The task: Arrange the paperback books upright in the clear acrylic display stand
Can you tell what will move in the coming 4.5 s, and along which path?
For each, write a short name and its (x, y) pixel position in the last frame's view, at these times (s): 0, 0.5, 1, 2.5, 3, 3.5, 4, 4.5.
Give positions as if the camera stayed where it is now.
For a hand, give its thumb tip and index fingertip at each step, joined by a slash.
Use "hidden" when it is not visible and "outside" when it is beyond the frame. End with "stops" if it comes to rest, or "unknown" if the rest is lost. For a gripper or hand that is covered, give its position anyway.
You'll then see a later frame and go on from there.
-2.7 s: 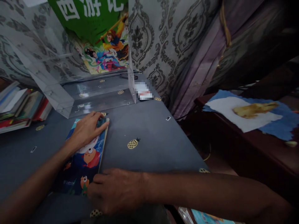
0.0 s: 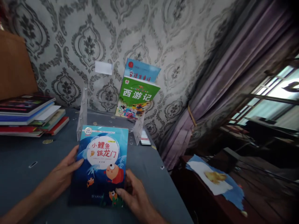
blue paperback with cartoon carp cover: (100, 165) (106, 166) (116, 142) (139, 80) (136, 83) (134, 86) (135, 94) (133, 99)
left hand: (84, 157)/(83, 144) (76, 180)/(84, 165) (100, 153)/(104, 146) (121, 96)/(124, 89) (120, 96)/(122, 90) unknown
right hand: (113, 192)/(115, 183) (119, 204)/(122, 173) (124, 162)/(126, 150) unknown

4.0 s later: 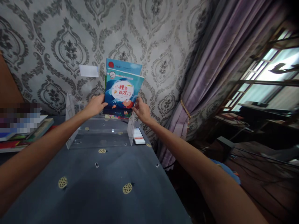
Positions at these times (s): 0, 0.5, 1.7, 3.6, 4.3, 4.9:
blue paperback with cartoon carp cover: (121, 94) (121, 99) stops
left hand: (107, 103)/(106, 101) (107, 105)/(104, 105) (107, 103)/(104, 102) (113, 83)/(113, 81) (108, 84)/(105, 70) (109, 82)/(110, 77)
right hand: (133, 108)/(133, 101) (134, 107)/(133, 100) (136, 102)/(133, 100) (131, 83)/(133, 83) (135, 87)/(140, 78) (137, 84)/(136, 80)

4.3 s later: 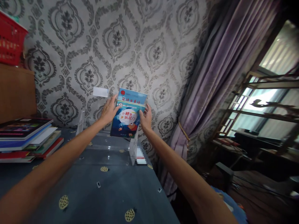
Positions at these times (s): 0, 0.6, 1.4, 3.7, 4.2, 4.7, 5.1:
magenta and black paperback with purple starburst cover: (22, 128) (22, 128) (22, 128) hidden (5, 141) (26, 161) (51, 187)
left hand: (119, 107)/(117, 95) (120, 105)/(120, 101) (105, 133)/(109, 128) unknown
right hand: (140, 111)/(144, 103) (142, 108)/(141, 104) (107, 164)/(104, 162) (110, 131)/(113, 126) (51, 158)/(50, 160) (46, 158)/(50, 159) (68, 179)/(67, 180)

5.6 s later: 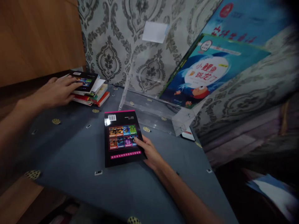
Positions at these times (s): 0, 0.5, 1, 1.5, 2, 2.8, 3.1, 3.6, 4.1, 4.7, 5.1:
magenta and black paperback with purple starburst cover: (123, 137) (137, 145) (136, 153) stops
left hand: (80, 90)/(83, 86) (128, 121)/(127, 124) (136, 126)/(138, 127) (123, 129)/(130, 118) (127, 130)/(130, 121) (138, 138)/(140, 137) (147, 156)/(154, 157) (143, 171)/(155, 179) (128, 154)/(132, 156) (121, 151)/(139, 161) (120, 151)/(138, 155)
right hand: (132, 137)/(128, 135) (147, 149)/(142, 145) (155, 146)/(154, 141) (126, 136)/(122, 136) (133, 140)/(131, 135) (153, 138)/(147, 130) (151, 139)/(148, 128) (149, 141)/(146, 132) (131, 186)/(124, 178) (147, 183)/(146, 167) (145, 185)/(146, 168)

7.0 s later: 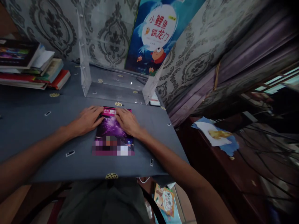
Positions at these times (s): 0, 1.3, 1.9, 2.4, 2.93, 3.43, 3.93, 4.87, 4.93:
magenta and black paperback with purple starburst cover: (114, 129) (114, 129) (114, 129) (114, 129) (114, 129) (114, 126) (115, 117) (116, 122) (116, 123)
left hand: (104, 117)/(105, 113) (125, 150)/(135, 150) (113, 126)/(120, 121) (112, 125)/(119, 122) (108, 119)/(110, 110) (106, 110)/(108, 107) unknown
right hand: (114, 115)/(113, 115) (129, 114)/(127, 113) (124, 117)/(119, 115) (119, 158)/(111, 158) (125, 126)/(121, 122) (125, 126)/(121, 120) (124, 112)/(121, 114) (129, 112)/(124, 109) (129, 112)/(124, 107)

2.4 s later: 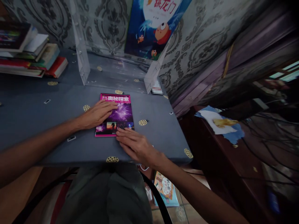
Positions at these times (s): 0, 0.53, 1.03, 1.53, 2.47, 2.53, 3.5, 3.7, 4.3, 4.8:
magenta and black paperback with purple starburst cover: (115, 115) (115, 115) (113, 113) (114, 104) (115, 109) (115, 109) (117, 109) (119, 102) (119, 99) (126, 90)
left hand: (111, 112)/(119, 110) (108, 107)/(109, 98) (105, 98)/(107, 95) unknown
right hand: (119, 144)/(111, 143) (125, 114)/(121, 110) (125, 114)/(121, 108) (123, 98)/(121, 102) (129, 97)/(123, 96) (128, 98)/(123, 94) (127, 100)/(125, 97) (132, 97)/(128, 95) (135, 96)/(130, 97) (142, 91)/(135, 90)

